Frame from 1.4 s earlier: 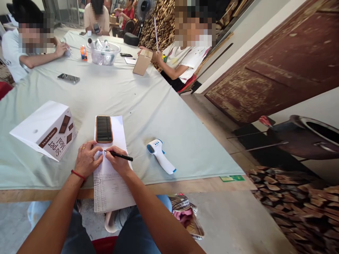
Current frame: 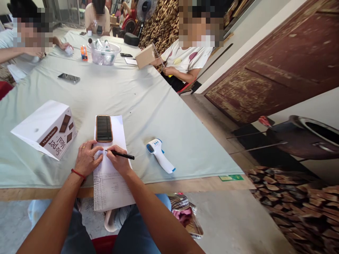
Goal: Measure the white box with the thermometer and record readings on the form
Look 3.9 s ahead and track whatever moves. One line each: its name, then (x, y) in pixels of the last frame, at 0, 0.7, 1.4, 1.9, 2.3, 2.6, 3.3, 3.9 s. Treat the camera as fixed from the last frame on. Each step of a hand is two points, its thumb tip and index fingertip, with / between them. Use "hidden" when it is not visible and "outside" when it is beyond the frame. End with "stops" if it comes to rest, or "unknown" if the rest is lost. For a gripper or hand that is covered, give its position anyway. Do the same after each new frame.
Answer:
white Super Meal box: (47, 129) (47, 129) (47, 129) (47, 129) (47, 129) (48, 124) (66, 131) (69, 130)
white and blue infrared thermometer: (159, 154) (159, 154) (159, 154) (159, 154) (159, 154) (157, 147) (91, 151) (92, 151)
black pen: (121, 155) (120, 154) (121, 154) (126, 154) (128, 151) stops
left hand: (101, 154)/(102, 150) (101, 154)/(102, 150) (101, 154)/(103, 150) (100, 154)/(102, 150) (81, 148)/(70, 144) (64, 139)/(28, 136) (63, 141)/(58, 135) (64, 142)/(60, 135)
right hand: (109, 151)/(107, 153) (109, 152)/(108, 154) (110, 151)/(108, 153) (115, 146)/(112, 146) (134, 148)/(128, 137) (149, 149)/(158, 141) (87, 155)/(87, 163) (86, 152)/(87, 162)

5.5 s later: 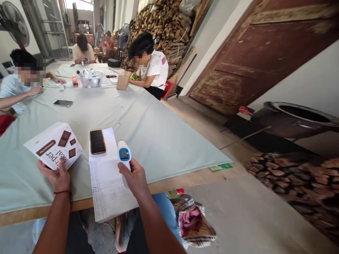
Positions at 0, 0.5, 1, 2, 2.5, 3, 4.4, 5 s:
white and blue infrared thermometer: (124, 157) (138, 152) (145, 149) (147, 154) stops
black pen: (124, 159) (124, 159) (124, 159) (119, 165) (116, 164) stops
left hand: (62, 159)/(42, 157) (68, 158)/(43, 156) (68, 160)/(43, 159) (98, 168)/(99, 165) stops
right hand: (119, 163)/(119, 162) (133, 156)/(136, 149) (140, 153)/(143, 147) (108, 158)/(104, 157) (105, 164)/(105, 165) stops

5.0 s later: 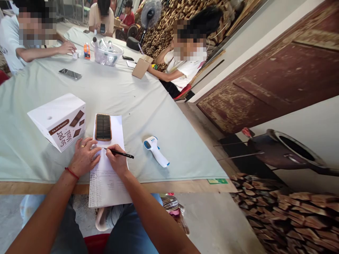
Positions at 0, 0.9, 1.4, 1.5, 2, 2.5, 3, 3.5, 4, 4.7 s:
white Super Meal box: (59, 121) (59, 121) (59, 121) (59, 121) (59, 121) (60, 122) (61, 123) (64, 122) (62, 122) (54, 115)
white and blue infrared thermometer: (155, 150) (155, 150) (155, 150) (155, 150) (155, 150) (152, 145) (87, 132) (83, 123) (101, 132) (131, 147)
black pen: (120, 153) (121, 153) (120, 153) (123, 153) (127, 153) (134, 149) stops
left hand: (99, 154)/(101, 151) (99, 154)/(101, 151) (99, 154)/(101, 151) (99, 154)/(101, 151) (75, 143)/(56, 133) unknown
right hand: (108, 150)/(108, 151) (110, 150)/(109, 151) (109, 150)/(109, 152) (111, 149)/(110, 150) (133, 147)/(125, 138) (149, 150)/(152, 146) (82, 136)/(83, 144) (76, 128)/(77, 136) unknown

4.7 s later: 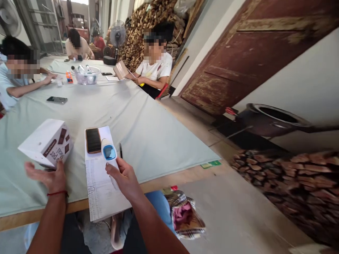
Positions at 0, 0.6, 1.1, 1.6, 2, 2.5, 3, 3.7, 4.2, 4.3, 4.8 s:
white and blue infrared thermometer: (110, 157) (143, 150) (146, 157) stops
black pen: (121, 151) (121, 151) (123, 157) (114, 161) (105, 165) (105, 164) (105, 165) (106, 164) stops
left hand: (62, 159)/(29, 161) (88, 164)/(88, 161) (92, 168)/(93, 164) (93, 170)/(97, 165) stops
right hand: (106, 166)/(105, 165) (143, 155)/(146, 150) (122, 152)/(120, 146) unknown

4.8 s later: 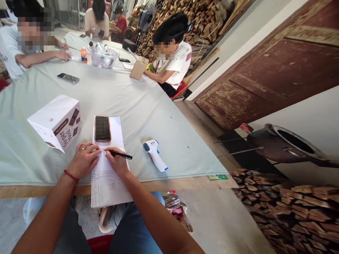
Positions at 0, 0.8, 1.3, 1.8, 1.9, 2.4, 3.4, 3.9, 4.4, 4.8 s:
white Super Meal box: (56, 122) (56, 122) (56, 122) (63, 127) (64, 128) (66, 129) (66, 129) (65, 127) (50, 122) (53, 123)
white and blue infrared thermometer: (154, 155) (154, 155) (154, 155) (149, 147) (140, 142) (82, 130) (84, 130) (86, 132) (132, 145) (153, 149)
left hand: (96, 157)/(102, 153) (96, 157)/(102, 153) (80, 147)/(66, 140) unknown
right hand: (107, 152)/(104, 152) (108, 152)/(105, 151) (126, 143)/(119, 136) (145, 151)/(150, 150) (135, 147)/(134, 145) (76, 136)/(80, 143) (77, 135)/(80, 142) (79, 137)/(82, 144) (125, 151)/(120, 151) (147, 154)/(143, 147)

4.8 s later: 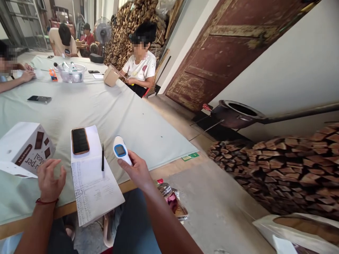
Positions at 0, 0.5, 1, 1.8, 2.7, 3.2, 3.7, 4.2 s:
white and blue infrared thermometer: (122, 153) (126, 150) (131, 158) stops
black pen: (103, 157) (103, 157) (99, 159) (99, 165) stops
left hand: (65, 167)/(59, 161) (74, 169)/(72, 165) (77, 173)/(78, 168) (79, 175)/(83, 170) stops
right hand: (117, 159)/(117, 153) (125, 156)/(124, 146) (107, 153)/(103, 153) (88, 167)/(87, 167) stops

